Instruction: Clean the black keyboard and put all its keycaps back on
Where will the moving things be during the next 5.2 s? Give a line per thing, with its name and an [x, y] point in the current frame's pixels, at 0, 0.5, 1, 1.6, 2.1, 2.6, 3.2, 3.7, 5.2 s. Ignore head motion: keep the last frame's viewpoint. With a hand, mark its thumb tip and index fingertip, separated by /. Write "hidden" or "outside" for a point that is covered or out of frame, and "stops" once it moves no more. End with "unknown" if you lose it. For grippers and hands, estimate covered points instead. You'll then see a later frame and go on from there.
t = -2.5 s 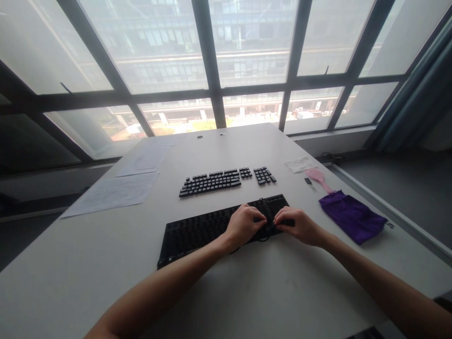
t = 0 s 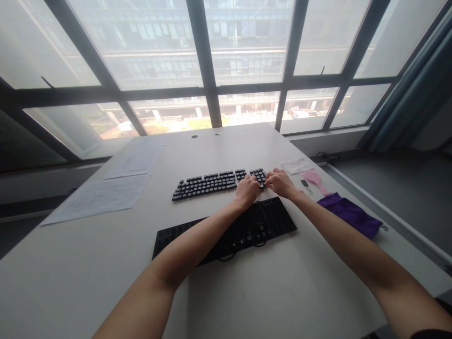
wide black keycap: [259, 187] [271, 198] [284, 228] [283, 230] hidden hidden hidden hidden hidden
small black keycap: [266, 186] [272, 189] [288, 219] [288, 225] [288, 227] [287, 227] hidden hidden hidden
tall black keycap: [270, 182] [270, 182] [270, 182] [270, 182] [270, 182] [270, 182] [270, 181] [287, 200] [289, 223]
left hand: [259, 189]/[260, 191] [267, 201]/[268, 196] [281, 232]/[284, 227] [280, 233]/[282, 230] [278, 234]/[280, 231] [278, 236]/[278, 235] [285, 238]/[283, 240] [280, 236]/[281, 236] [283, 234]/[280, 237]
right hand: [266, 185]/[265, 187] [274, 189]/[274, 190] [290, 221]/[290, 221] [291, 226]/[290, 227] [290, 226]/[292, 233] [290, 230]/[293, 234] [272, 182]/[272, 181] [289, 203]/[285, 197] [299, 230]/[288, 222]

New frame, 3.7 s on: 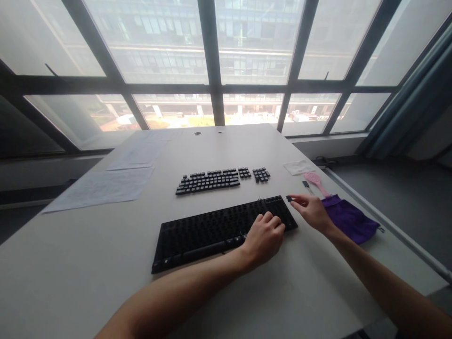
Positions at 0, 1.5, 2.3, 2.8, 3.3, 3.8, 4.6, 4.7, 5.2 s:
tall black keycap: [290, 199] [291, 221] hidden hidden hidden hidden hidden hidden hidden
long black Shift keycap: [180, 193] [180, 193] [180, 193] [180, 193] [181, 197] [166, 213] [160, 259] stops
small black keycap: hidden hidden hidden hidden [187, 196] [180, 224] [185, 246] stops
left hand: [282, 233]/[283, 233] [285, 231]/[282, 234] [183, 188]/[184, 184] [175, 200]/[180, 192] [178, 202]/[182, 200] [164, 216]/[169, 211] [157, 262]/[163, 260] stops
right hand: [291, 202]/[288, 196] [301, 228]/[289, 220] [231, 200]/[225, 199] [190, 195]/[191, 196] [187, 196]/[188, 200] [184, 224]/[180, 228] [189, 246]/[185, 250] stops

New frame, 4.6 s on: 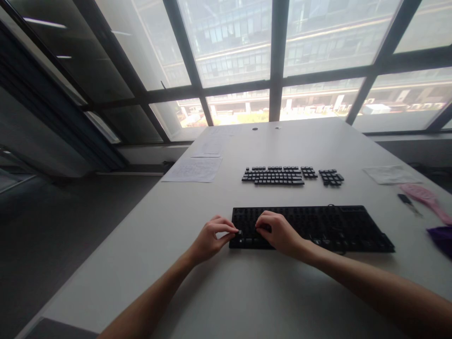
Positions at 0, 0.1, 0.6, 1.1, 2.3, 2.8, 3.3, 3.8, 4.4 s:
small black keycap: [256, 228] [256, 228] [256, 228] [257, 227] [255, 228] [244, 235] [245, 236] [245, 237] hidden
left hand: [236, 234]/[240, 234] [237, 234]/[240, 234] [236, 234]/[241, 234] [233, 226]/[236, 226] [239, 242]/[242, 236] [238, 239]/[242, 238] [237, 238]/[243, 237] [237, 237]/[243, 236] [256, 183]/[257, 184]
right hand: [259, 229]/[257, 232] [259, 229]/[257, 232] [259, 229]/[257, 231] [259, 230]/[258, 231] [258, 230]/[253, 228] [248, 235]/[247, 239] [248, 236]/[248, 245] [247, 239]/[247, 244] [263, 182]/[262, 184]

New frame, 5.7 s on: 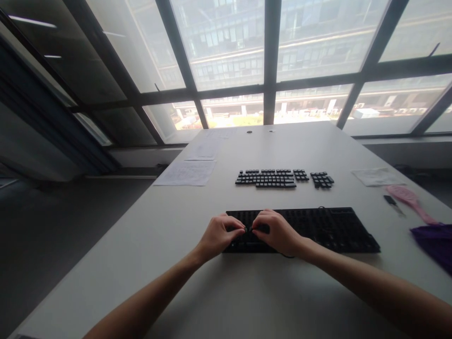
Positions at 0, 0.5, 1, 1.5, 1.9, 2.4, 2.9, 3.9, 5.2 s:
small black keycap: [251, 230] [250, 236] [250, 236] [251, 234] [251, 237] [250, 238] [250, 239] hidden hidden
small black keycap: hidden hidden hidden hidden hidden hidden [258, 185] [258, 185] [258, 217]
small black keycap: hidden hidden hidden hidden hidden hidden [262, 186] [262, 186] [264, 214]
left hand: [245, 230]/[246, 232] [245, 238]/[247, 240] [246, 238]/[247, 242] [245, 238]/[247, 242] [246, 238]/[248, 242] [246, 239]/[248, 245] [246, 241]/[247, 247] [243, 225]/[248, 221] [256, 217]/[257, 215]
right hand: [256, 231]/[254, 231] [253, 238]/[252, 239] [254, 237]/[251, 240] [255, 235]/[252, 237] [254, 237]/[253, 243] [251, 241]/[254, 245] [252, 241]/[255, 245] [259, 222]/[255, 221] [265, 213]/[265, 216]

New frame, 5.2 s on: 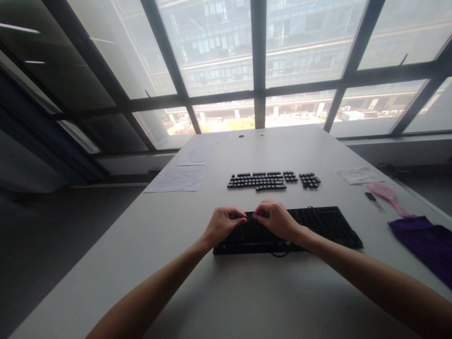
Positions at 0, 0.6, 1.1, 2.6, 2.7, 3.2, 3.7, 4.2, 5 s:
small black keycap: [247, 219] [249, 235] [250, 238] hidden hidden hidden hidden hidden hidden
small black keycap: [254, 217] [253, 234] [253, 238] hidden hidden hidden hidden hidden hidden
small black keycap: [257, 188] [257, 188] [257, 188] [257, 188] [257, 188] [257, 190] [262, 227] [261, 238] [262, 239]
small black keycap: [261, 188] [261, 188] [261, 188] [261, 188] [261, 188] [261, 190] [265, 226] [264, 238] [266, 240]
left hand: [246, 220]/[247, 218] [249, 238]/[251, 239] [250, 239]/[251, 244] [245, 210]/[248, 208] [248, 199]/[250, 196] [258, 190]/[259, 192] [261, 227]/[262, 227] [261, 239]/[264, 241] [263, 242]/[263, 248]
right hand: [255, 216]/[255, 218] [257, 235]/[254, 238] [254, 239]/[255, 244] [264, 206]/[260, 205] [267, 195]/[263, 194] [262, 189]/[262, 194] [266, 226]/[266, 229] [267, 238]/[266, 242] [268, 241]/[269, 247]

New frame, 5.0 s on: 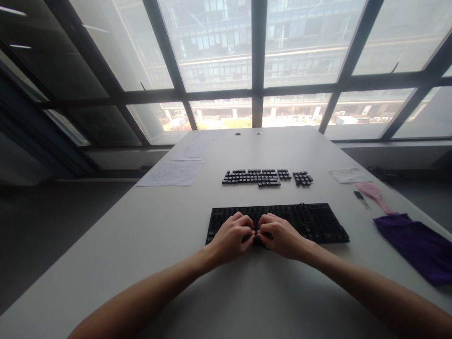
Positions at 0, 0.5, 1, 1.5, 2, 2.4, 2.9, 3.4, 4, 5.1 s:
small black keycap: [260, 185] [260, 185] [260, 186] [254, 226] [264, 230] [266, 230] [267, 231] [267, 232] [267, 232] hidden
small black keycap: [264, 185] [264, 185] [262, 185] [264, 222] [269, 229] [269, 230] [270, 230] [271, 231] [271, 231] hidden
left hand: [255, 236]/[255, 241] [260, 187]/[261, 185] [259, 187]/[261, 187] [255, 227]/[256, 225] [264, 232]/[266, 231] [263, 233]/[266, 232] [263, 234]/[268, 233] [263, 234]/[268, 235] [265, 234]/[268, 237] [269, 183]/[270, 182]
right hand: [260, 235]/[261, 241] [267, 183]/[264, 185] [265, 184]/[263, 188] [268, 221]/[268, 222] [271, 229]/[269, 232] [272, 230]/[271, 234] [272, 229]/[271, 235] [274, 230]/[271, 237] [274, 233]/[273, 239] [278, 184]/[276, 184]

